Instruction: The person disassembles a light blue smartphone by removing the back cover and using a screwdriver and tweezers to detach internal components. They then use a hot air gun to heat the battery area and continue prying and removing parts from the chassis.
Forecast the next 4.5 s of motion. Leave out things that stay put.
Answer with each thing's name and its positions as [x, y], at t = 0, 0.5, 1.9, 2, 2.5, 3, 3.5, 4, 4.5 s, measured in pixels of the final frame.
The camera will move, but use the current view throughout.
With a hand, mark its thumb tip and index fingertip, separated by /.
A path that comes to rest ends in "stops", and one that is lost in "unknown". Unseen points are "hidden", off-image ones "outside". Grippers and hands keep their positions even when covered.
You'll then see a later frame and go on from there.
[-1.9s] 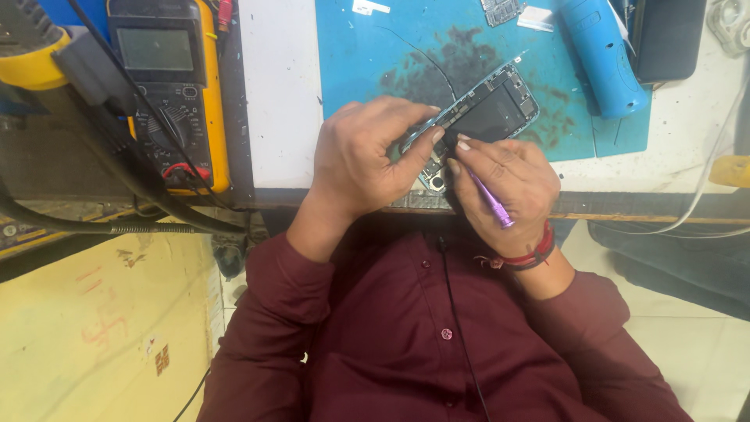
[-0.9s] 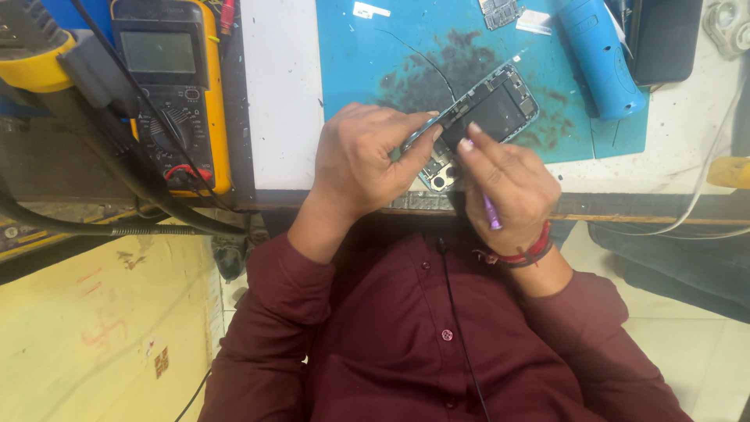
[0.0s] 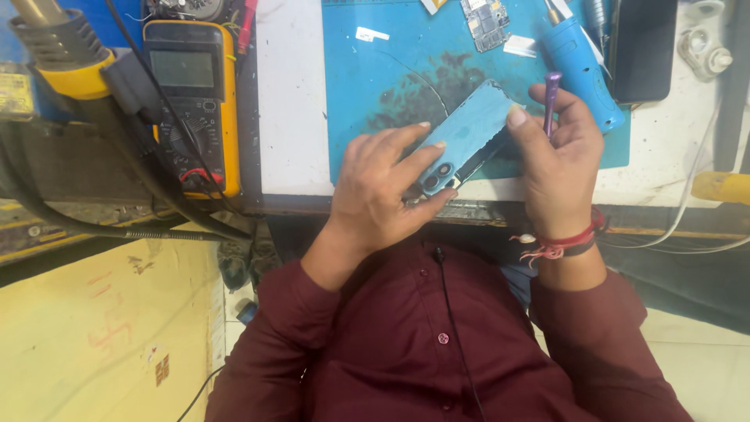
light blue smartphone chassis: [473, 162] [472, 164] [428, 171] [434, 172] [448, 172] [451, 176] [446, 170] stops
light blue phone back cover: [465, 135] [462, 140] [443, 132] [448, 133] [461, 128] [464, 131] [459, 132] stops
purple screwdriver: [550, 108] [558, 99] [497, 140] [495, 143] [499, 141] [501, 152] [496, 160] [495, 165] [491, 170]
left hand: [449, 194]/[437, 147] [450, 199]/[394, 111] [445, 202]/[355, 88] [454, 206]/[373, 91] [470, 224]/[409, 119] [471, 218]/[422, 115] [469, 208]/[419, 107] stops
right hand: [517, 114]/[534, 91] [512, 120]/[534, 91] [480, 160]/[491, 128] [482, 157]/[493, 130] [486, 146]/[492, 121] [492, 152]/[496, 127] [489, 151]/[494, 130] [481, 148]/[492, 131] [479, 149]/[490, 133]

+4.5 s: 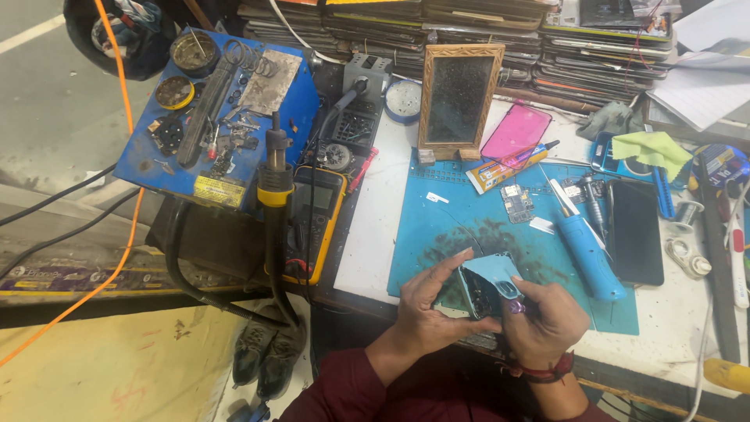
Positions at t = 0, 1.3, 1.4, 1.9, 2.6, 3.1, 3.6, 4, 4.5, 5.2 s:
light blue smartphone chassis: [484, 294] [481, 291] [479, 290] [479, 284] [486, 277] [492, 276] [494, 276] [494, 277] [490, 274] [488, 274]
light blue phone back cover: [493, 272] [490, 270] [490, 270] [486, 262] [487, 243] [493, 236] [495, 233] [496, 233] [491, 229] [488, 227]
purple screwdriver: [517, 308] [512, 314] [512, 313] [529, 288] [533, 250] [530, 232] [528, 222] stops
left hand: [498, 329]/[469, 251] [495, 326]/[464, 252] [494, 326]/[463, 252] [489, 320]/[455, 247] [491, 318]/[460, 246] [491, 319]/[461, 247] [490, 318]/[462, 247] [489, 318]/[464, 247] [486, 310]/[460, 243] [486, 305]/[461, 242]
right hand: [509, 290]/[518, 280] [506, 291]/[514, 280] [506, 290]/[514, 280] [500, 275]/[517, 263] [520, 242]/[518, 231] [510, 226]/[514, 224] [507, 222]/[512, 218] stops

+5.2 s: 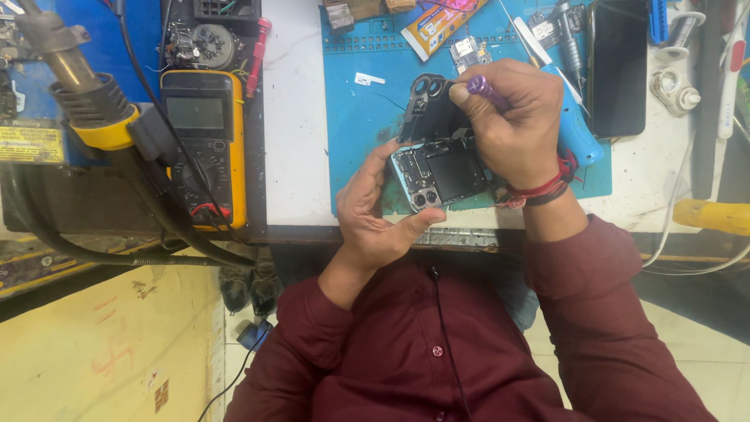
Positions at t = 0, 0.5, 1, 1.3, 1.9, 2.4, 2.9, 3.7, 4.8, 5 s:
light blue smartphone chassis: [441, 175] [441, 176] [452, 179] [454, 180] [451, 182] [448, 181] [452, 185] [452, 180] [441, 179] [422, 175]
light blue phone back cover: [434, 110] [449, 90] [522, 35] [520, 33] [502, 9] [514, 16] stops
purple screwdriver: [487, 93] [496, 73] [608, 24] [598, 21] outside [510, 90] [481, 130] [475, 134] [534, 100] [550, 97]
left hand: [442, 215]/[401, 140] [446, 224]/[406, 145] [447, 228]/[408, 146] [447, 227]/[409, 147] [451, 231]/[411, 149] [449, 231]/[411, 149] [451, 231]/[412, 149] [453, 230]/[414, 149] [447, 229]/[402, 145] [426, 232]/[378, 139]
right hand: [456, 89]/[460, 83] [481, 61]/[482, 69] [562, 12]/[557, 18] [551, 8]/[549, 6] outside [487, 116]/[485, 95] [461, 147]/[463, 129] [464, 134]/[488, 131] [515, 103]/[512, 85] [524, 113]/[532, 73]

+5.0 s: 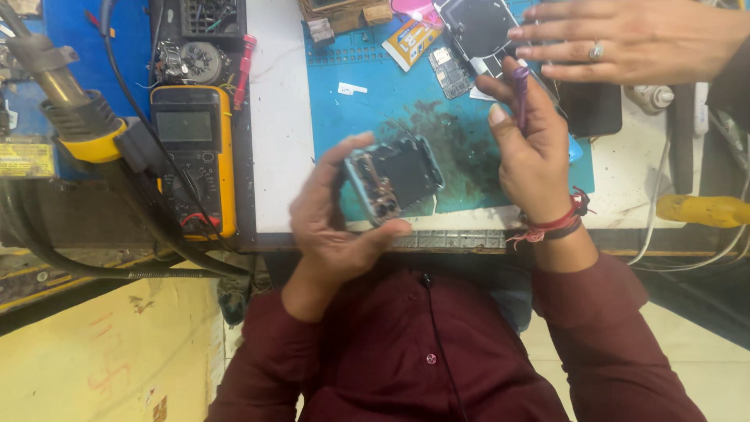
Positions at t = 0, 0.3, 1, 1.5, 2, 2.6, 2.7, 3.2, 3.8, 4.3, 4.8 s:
light blue smartphone chassis: [395, 175] [308, 179] [238, 209] [228, 228] [353, 179] [383, 174] [384, 174] [390, 174] [390, 164] stops
purple screwdriver: [521, 98] [500, 123] [539, 209] [568, 232] [466, 151] [447, 188] [440, 194] [439, 208] [482, 173] [514, 203] [487, 121]
left hand: [404, 231]/[356, 143] [326, 239]/[249, 143] [217, 237]/[169, 159] [129, 185]/[169, 155] [282, 149]/[316, 100] [303, 147]/[351, 104] [305, 148]/[354, 107] [243, 258]/[267, 160] [389, 236]/[387, 218] [446, 259]/[445, 251] [448, 269]/[457, 251]
right hand: [498, 115]/[503, 77] [492, 134]/[489, 129] [519, 183]/[521, 180] [537, 197]/[533, 191] [445, 155]/[479, 136] [415, 227]/[449, 155] [405, 236]/[438, 161] [400, 223]/[448, 189] [465, 181]/[470, 172] [496, 209]/[482, 197] [490, 164]/[496, 152]

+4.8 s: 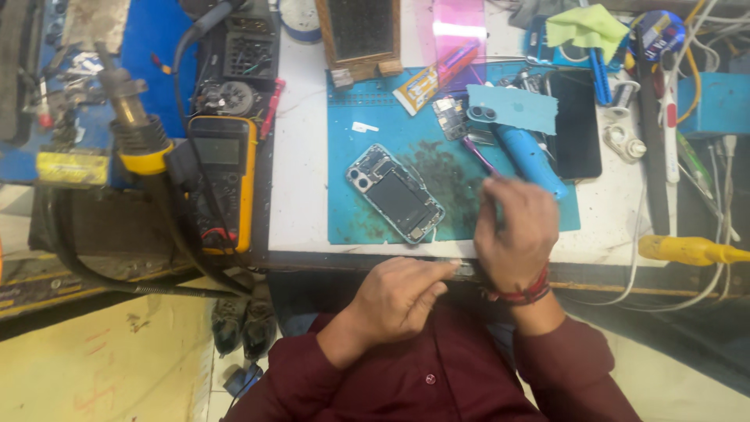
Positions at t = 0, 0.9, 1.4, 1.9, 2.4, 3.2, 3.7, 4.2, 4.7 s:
yellow squeeze bottle: [688, 250] [693, 252] [651, 204] [669, 189] stops
metal tweezers: hidden hidden hidden hidden hidden hidden hidden [606, 218] [469, 321]
left hand: [445, 289]/[454, 272] [448, 310]/[453, 300] [451, 310]/[455, 302] [449, 319]/[454, 309] [353, 316]/[353, 305] [304, 336]/[282, 323] [324, 355]/[284, 327] [339, 347]/[351, 331] [459, 327]/[468, 313]
right hand: [484, 196]/[489, 185] [652, 254]/[743, 270] [621, 202]/[650, 200] [597, 249]/[636, 245] [574, 178]/[583, 168] [552, 148]/[568, 132] [549, 149]/[562, 132] [639, 268]/[660, 256] [466, 341]/[465, 314]

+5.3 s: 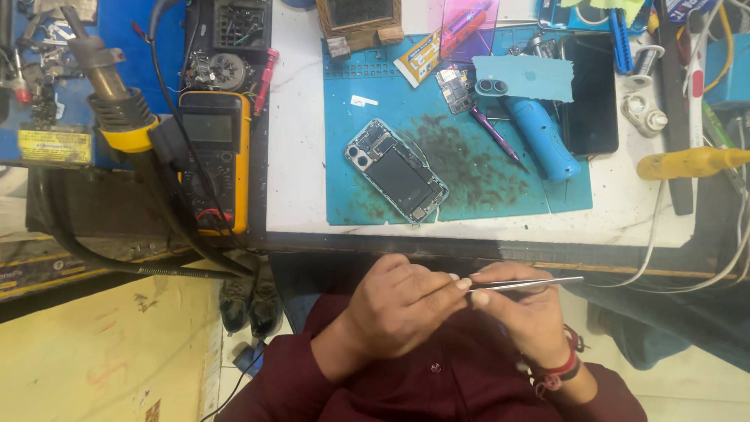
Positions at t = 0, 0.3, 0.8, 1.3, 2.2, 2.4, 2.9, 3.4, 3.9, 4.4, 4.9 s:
metal tweezers: [523, 284] [520, 291] [516, 242] [485, 230] [472, 215] [464, 208] [449, 194] [436, 184] [436, 178] [485, 188] [484, 270]
left hand: [460, 305]/[465, 283] [452, 300]/[450, 289] [460, 312]/[455, 300] [439, 226]/[425, 190] [428, 211]/[420, 181] [427, 211]/[419, 182] [424, 212]/[417, 185] [424, 214]/[417, 189] [423, 213]/[417, 188] [427, 222]/[413, 187] [373, 289]/[373, 275]
right hand: [478, 297]/[475, 282] [493, 294]/[485, 283] [492, 239]/[496, 213] [466, 214]/[464, 198] [443, 188]/[441, 174] [435, 183]/[433, 167] [422, 171]/[417, 153] [415, 166]/[410, 148] [417, 163]/[416, 145] [466, 180]/[469, 161] [463, 267]/[456, 252]

